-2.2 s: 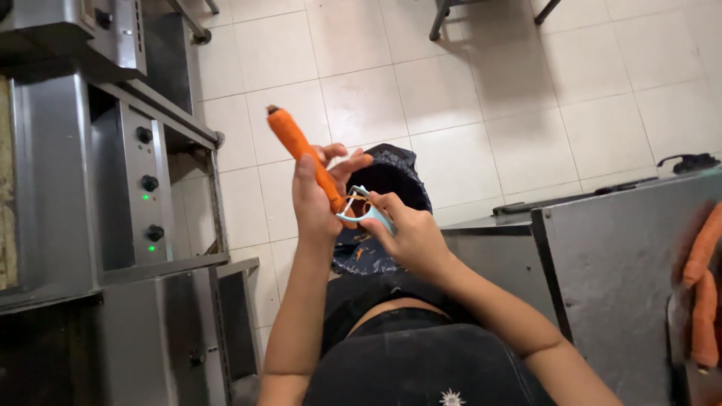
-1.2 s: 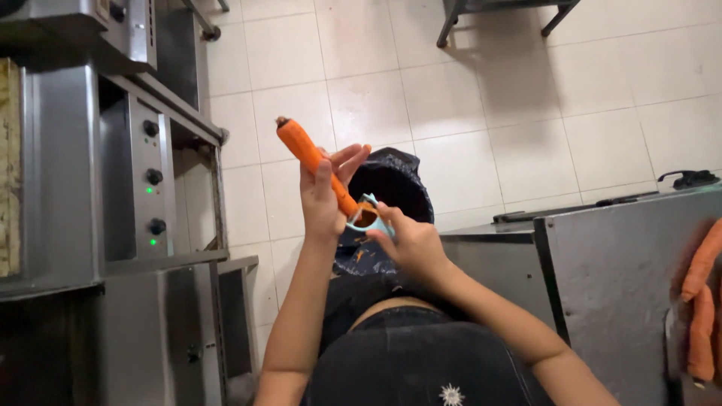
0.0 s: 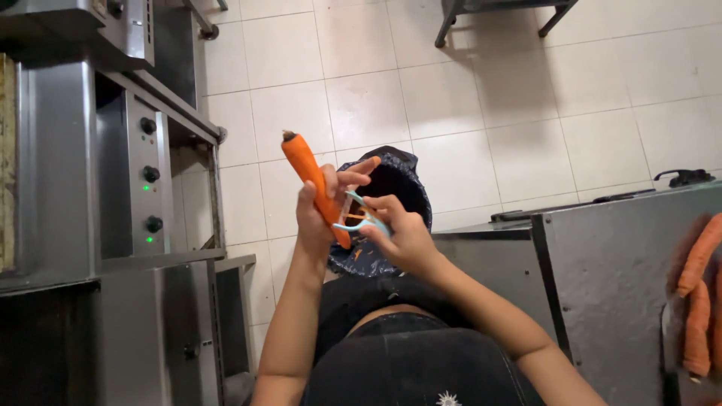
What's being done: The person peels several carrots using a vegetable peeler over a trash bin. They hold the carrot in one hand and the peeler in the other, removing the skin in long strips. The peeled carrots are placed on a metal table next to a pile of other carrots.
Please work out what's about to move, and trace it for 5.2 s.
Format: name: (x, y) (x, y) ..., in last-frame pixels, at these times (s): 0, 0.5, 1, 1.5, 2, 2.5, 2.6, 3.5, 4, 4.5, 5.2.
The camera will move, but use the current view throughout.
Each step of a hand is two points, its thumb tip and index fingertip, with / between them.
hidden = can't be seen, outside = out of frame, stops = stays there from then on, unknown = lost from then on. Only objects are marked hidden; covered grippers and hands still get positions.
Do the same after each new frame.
light blue vegetable peeler: (363, 217) (378, 231) (389, 190) (383, 182) (358, 207) (355, 222) (371, 221) outside outside outside outside
straight tapered carrot: (315, 187) (279, 185) (286, 203) (275, 223) (282, 233) (317, 213) (334, 208) outside outside stops
left hand: (303, 183)/(329, 200) (261, 173)/(288, 194) (274, 191)/(296, 212) (270, 210)/(286, 229) (283, 216)/(294, 238) (324, 205)/(331, 194) (344, 207)/(353, 190) (392, 207)/(392, 188) (388, 212)/(388, 202) (388, 222)/(386, 214) (380, 222)/(379, 216)
right hand: (361, 228)/(365, 200) (373, 249)/(380, 217) (380, 191)/(374, 194) (354, 199)/(364, 196) (369, 222)/(366, 209) (339, 244)/(349, 229) (360, 242)/(372, 227) outside outside outside outside

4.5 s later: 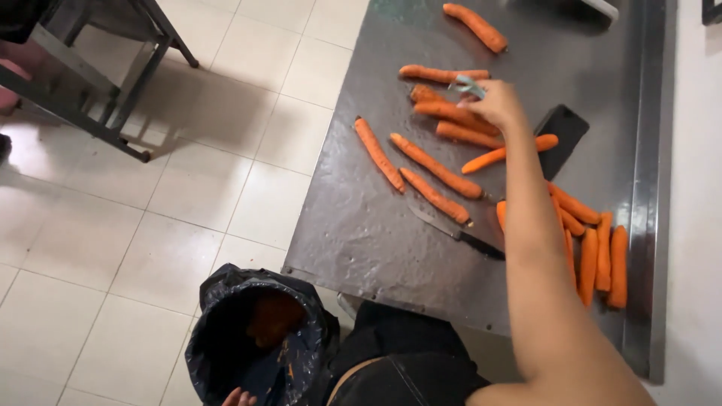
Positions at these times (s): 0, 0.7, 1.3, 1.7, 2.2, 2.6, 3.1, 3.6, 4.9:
light blue vegetable peeler: (470, 87) (465, 62) (193, 392) outside outside outside outside outside outside
slightly bent carrot: (442, 76) (404, 63) (211, 394) outside outside outside outside outside outside
left hand: (244, 366)/(238, 360) (236, 378)/(232, 372) (222, 402)/(232, 368) outside outside outside outside outside outside
right hand: (459, 105)/(461, 100) (434, 80)/(440, 50) outside outside/(137, 396) outside outside outside outside outside

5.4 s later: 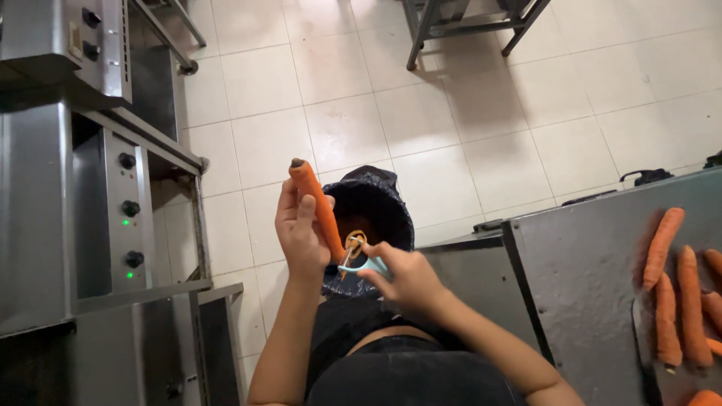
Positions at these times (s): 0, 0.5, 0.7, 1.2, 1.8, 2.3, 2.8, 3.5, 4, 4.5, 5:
light blue vegetable peeler: (364, 262) (367, 227) (358, 232) (363, 265) (381, 237) (391, 235) (397, 231) (385, 259) (389, 233) (385, 219) (386, 221)
slightly bent carrot: (319, 211) (333, 228) (331, 229) (313, 220) (325, 240) (338, 252) (344, 238) (334, 254) (351, 242) (329, 260) (332, 264)
left hand: (311, 195)/(305, 175) (325, 209)/(317, 183) (334, 214)/(326, 190) (301, 200)/(289, 185) (328, 212)/(334, 195) (363, 244)/(360, 227) (358, 251)/(355, 232) (361, 245)/(360, 226) (352, 259)/(368, 231) (362, 246)/(363, 229) (358, 242)/(368, 222)
right hand: (360, 274)/(367, 254) (363, 245)/(366, 213) (356, 250)/(363, 225) (360, 276)/(368, 257) (394, 236)/(380, 235) (398, 227)/(384, 232) (409, 225)/(395, 230) (384, 246)/(371, 259) (385, 249)/(380, 226) (379, 230)/(380, 209) (377, 232)/(377, 208)

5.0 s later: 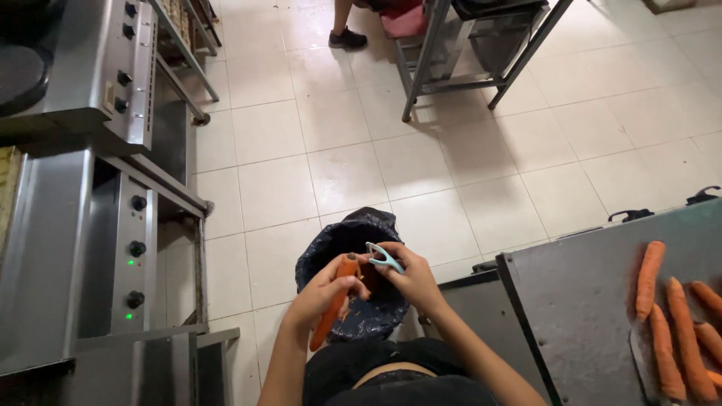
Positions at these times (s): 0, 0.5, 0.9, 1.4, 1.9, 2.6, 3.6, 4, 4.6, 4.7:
light blue vegetable peeler: (385, 258) (384, 267) (380, 275) (386, 253) (361, 274) (356, 260) (364, 279) (371, 271) (366, 265) (366, 265)
slightly bent carrot: (334, 299) (326, 282) (327, 284) (333, 303) (326, 299) (333, 295) (308, 247) (307, 253) (323, 269) (330, 275)
left hand: (359, 277)/(368, 258) (316, 250)/(327, 238) (336, 260)/(335, 227) (346, 262)/(354, 246) (298, 244)/(325, 237) (317, 250)/(327, 237) (262, 215)/(277, 204) (262, 219)/(280, 208) (294, 233)/(307, 226) (304, 235)/(315, 229)
right hand: (376, 268)/(376, 246) (379, 279)/(372, 253) (378, 292)/(377, 256) (400, 267)/(389, 241) (370, 286)/(366, 258) (359, 274)/(366, 251) (365, 291)/(376, 280) (371, 277)/(374, 264) (379, 268)/(366, 264) (380, 266)/(366, 263)

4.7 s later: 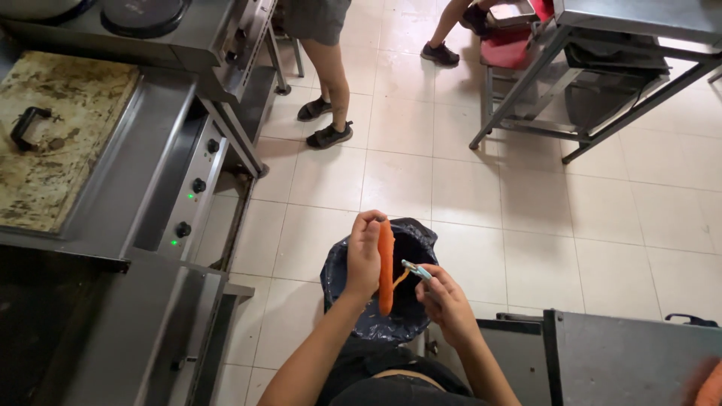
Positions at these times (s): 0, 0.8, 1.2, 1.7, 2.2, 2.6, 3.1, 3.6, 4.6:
light blue vegetable peeler: (416, 270) (426, 264) (423, 266) (424, 263) (413, 261) (394, 279) (397, 302) (407, 258) (409, 280)
slightly bent carrot: (386, 266) (392, 283) (389, 290) (385, 285) (391, 289) (381, 278) (360, 253) (387, 279) (355, 252)
left hand: (376, 221)/(384, 219) (409, 246)/(408, 241) (405, 244)/(406, 242) (387, 233)/(389, 231) (394, 247)/(393, 248) (366, 226)/(371, 232) (334, 206)/(338, 215) (387, 236)/(378, 233) (330, 200)/(346, 204)
right hand: (431, 276)/(416, 268) (434, 276)/(428, 258) (430, 278)/(424, 258) (425, 277)/(434, 251) (412, 274)/(424, 254) (390, 292)/(404, 274) (392, 313)/(401, 292) (405, 268)/(416, 246) (408, 291)/(414, 270)

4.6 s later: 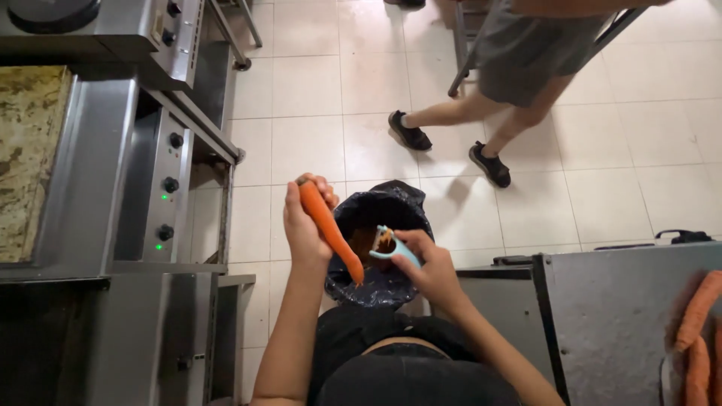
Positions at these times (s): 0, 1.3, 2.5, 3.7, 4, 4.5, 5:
light blue vegetable peeler: (393, 247) (393, 262) (397, 262) (378, 220) (368, 226) (373, 246) (375, 248)
slightly bent carrot: (329, 230) (338, 227) (341, 226) (329, 270) (301, 269) (289, 274) (317, 277)
left hand: (292, 180)/(311, 181) (298, 186)/(312, 181) (298, 182)/(309, 163) (321, 226)/(345, 216) (301, 228)/(323, 220) (295, 234)/(315, 230) (336, 237)/(354, 234)
right hand: (393, 258)/(397, 236) (387, 271)/(398, 255) (389, 271)/(399, 255) (365, 230)/(381, 206) (359, 239)/(373, 215) (376, 253)/(379, 245) (380, 252)/(375, 244)

